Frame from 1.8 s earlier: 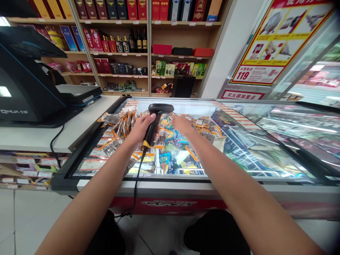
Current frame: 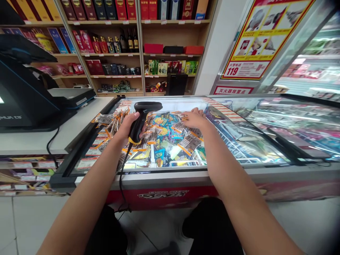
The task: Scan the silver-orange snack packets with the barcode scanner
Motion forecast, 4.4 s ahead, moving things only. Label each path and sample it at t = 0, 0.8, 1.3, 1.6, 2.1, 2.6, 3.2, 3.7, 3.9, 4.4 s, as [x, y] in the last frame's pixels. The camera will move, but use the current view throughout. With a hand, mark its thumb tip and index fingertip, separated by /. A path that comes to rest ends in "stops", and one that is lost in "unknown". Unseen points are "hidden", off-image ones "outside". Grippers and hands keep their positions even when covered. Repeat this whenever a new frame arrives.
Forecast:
black and yellow barcode scanner: [141, 120] [139, 117] [139, 118] [139, 119] [139, 118] [140, 118] [148, 125] stops
bunch of silver-orange snack packets: hidden [196, 124] [206, 125] stops
silver-orange snack packet: hidden hidden hidden hidden [158, 131] [165, 125] [172, 109] hidden hidden hidden
silver-orange snack packet: hidden hidden hidden hidden hidden hidden hidden [156, 131] [155, 132] [173, 113]
left hand: [140, 112]/[143, 123] [138, 109]/[142, 120] [139, 109]/[143, 121] [139, 110]/[142, 122] [140, 109]/[142, 121] [141, 110]/[143, 121] [150, 119]/[149, 129] [145, 114]/[146, 124] [146, 114]/[146, 125] [147, 116]/[147, 128]

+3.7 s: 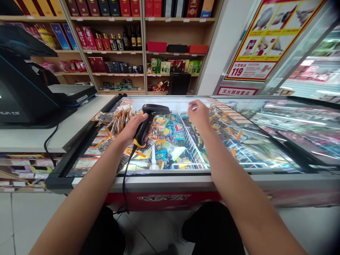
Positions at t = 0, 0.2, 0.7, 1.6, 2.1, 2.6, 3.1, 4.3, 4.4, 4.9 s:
black and yellow barcode scanner: [147, 123] [147, 123] [149, 124] [143, 118] [144, 119] [151, 128] [137, 115] [148, 122] [147, 121] [142, 117]
silver-orange snack packet: [159, 132] [158, 132] [178, 113] hidden hidden hidden hidden hidden hidden hidden
silver-orange snack packet: hidden hidden hidden hidden [163, 128] [177, 113] hidden hidden hidden hidden
silver-orange snack packet: hidden hidden hidden hidden hidden hidden hidden [177, 115] [177, 115] [193, 121]
left hand: [149, 113]/[148, 124] [149, 113]/[149, 125] [151, 115]/[150, 128] [145, 109]/[146, 122] [146, 110]/[146, 123] [155, 122]/[150, 133] [136, 103]/[142, 115] [150, 115]/[149, 127] [149, 114]/[149, 126] [143, 109]/[144, 120]
right hand: [187, 108]/[188, 107] [159, 129]/[163, 130] [177, 111]/[183, 108] unknown

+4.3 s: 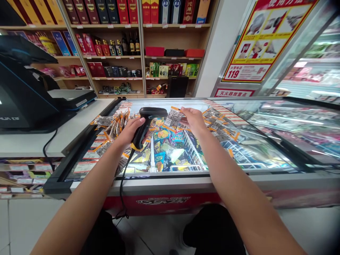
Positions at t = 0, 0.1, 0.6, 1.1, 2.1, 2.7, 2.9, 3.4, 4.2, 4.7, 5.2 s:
black and yellow barcode scanner: [146, 125] [145, 124] [140, 120] [138, 119] [138, 118] [134, 117] [135, 117] [135, 116] [144, 122] stops
silver-orange snack packet: [174, 118] [174, 117] [190, 123] [190, 123] hidden hidden hidden hidden hidden hidden hidden
silver-orange snack packet: hidden hidden hidden [151, 128] [167, 104] [192, 118] hidden hidden hidden hidden hidden
silver-orange snack packet: hidden hidden hidden hidden hidden hidden hidden [149, 124] [171, 111] [174, 109] [172, 108]
left hand: [147, 118]/[147, 130] [146, 117]/[146, 129] [140, 113]/[141, 123] [139, 110]/[141, 123] [138, 110]/[142, 121] [131, 104]/[139, 115] [132, 103]/[140, 115] [134, 104]/[140, 115] [143, 112]/[148, 123] [144, 115]/[146, 125] [144, 115]/[146, 126]
right hand: [180, 107]/[181, 112] [180, 108]/[181, 112] [197, 106]/[199, 107] [153, 130]/[156, 135] [176, 110]/[181, 114] [201, 103]/[201, 102] [175, 112]/[175, 110] [155, 123]/[154, 124] [168, 116]/[172, 116] [171, 115]/[177, 117] [169, 113]/[174, 116]

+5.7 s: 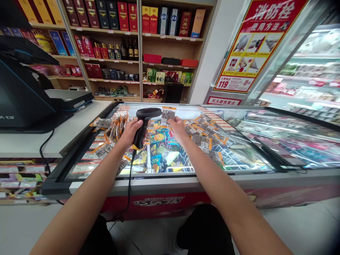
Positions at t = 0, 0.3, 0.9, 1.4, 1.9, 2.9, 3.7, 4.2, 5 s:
black and yellow barcode scanner: [143, 125] [138, 122] [137, 121] [139, 122] [143, 126] [135, 120] [145, 127] [133, 119] [141, 124]
silver-orange snack packet: [168, 115] [178, 117] [178, 126] hidden hidden hidden hidden hidden hidden
silver-orange snack packet: hidden hidden [147, 134] [163, 120] [168, 118] hidden hidden hidden hidden
silver-orange snack packet: hidden hidden hidden hidden hidden [148, 139] [166, 123] hidden hidden
silver-orange snack packet: hidden hidden hidden hidden hidden hidden hidden [147, 127] [155, 122]
left hand: [144, 120]/[144, 127] [137, 116]/[141, 124] [136, 114]/[142, 121] [140, 116]/[141, 125] [144, 118]/[145, 128] [134, 111]/[139, 120] [147, 122]/[145, 131] [131, 110]/[138, 119] [142, 117]/[142, 127]
right hand: [167, 119]/[170, 120] [183, 118]/[185, 112] [144, 140]/[150, 134] [161, 125]/[166, 118] [167, 121]/[171, 114] [150, 137]/[153, 131] [168, 120]/[171, 119] [154, 128]/[155, 123] [154, 129]/[157, 126]

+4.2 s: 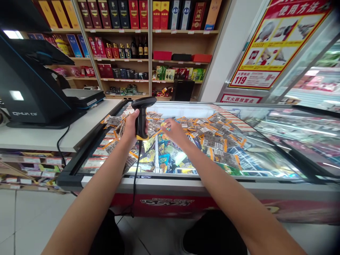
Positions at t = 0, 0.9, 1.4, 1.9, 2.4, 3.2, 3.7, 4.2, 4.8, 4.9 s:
black and yellow barcode scanner: [141, 116] [150, 122] [149, 122] [144, 119] [145, 119] [156, 131] [153, 127] [136, 114] [141, 116] [141, 116]
silver-orange snack packet: [155, 125] [164, 120] [170, 114] hidden hidden hidden hidden hidden hidden hidden
silver-orange snack packet: hidden hidden hidden hidden [156, 130] [179, 117] [180, 119] hidden hidden hidden
left hand: [140, 107]/[146, 116] [151, 114]/[150, 125] [151, 114]/[150, 124] [145, 109]/[147, 118] [146, 109]/[146, 119] [160, 125]/[156, 133] [155, 119]/[153, 130] [133, 104]/[139, 114] [138, 105]/[142, 117] [140, 106]/[143, 117]
right hand: [162, 126]/[164, 121] [163, 127]/[166, 124] [171, 121]/[174, 119] [177, 120]/[177, 113] [158, 132]/[160, 127] [178, 117]/[180, 118] [182, 117]/[185, 115] [165, 123]/[163, 118] [157, 131]/[158, 132] [159, 130]/[160, 129]

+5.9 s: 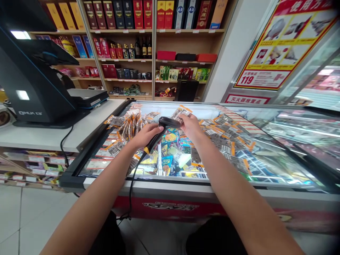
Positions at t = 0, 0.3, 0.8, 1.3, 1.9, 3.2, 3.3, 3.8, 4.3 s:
black and yellow barcode scanner: [159, 132] [155, 127] [142, 115] [148, 121] [156, 134] [134, 112] [135, 112] [136, 113] [146, 121]
silver-orange snack packet: [182, 114] [177, 121] hidden hidden hidden hidden hidden hidden hidden
silver-orange snack packet: hidden hidden [138, 154] [157, 134] [179, 119] hidden hidden hidden hidden
silver-orange snack packet: hidden hidden hidden hidden hidden [134, 149] [135, 148] [137, 147] [162, 129]
left hand: [165, 127]/[160, 135] [158, 120]/[157, 128] [137, 103]/[149, 114] [148, 112]/[152, 124] [162, 130]/[157, 136] [128, 98]/[143, 112] [128, 97]/[144, 113] [129, 99]/[145, 111] [146, 112]/[153, 121]
right hand: [178, 115]/[182, 113] [176, 120]/[180, 114] [134, 161]/[137, 154] [162, 128]/[163, 129] [184, 113]/[184, 115] [133, 149]/[138, 149] [127, 154]/[135, 151] [133, 147]/[135, 150] [167, 116]/[168, 118]

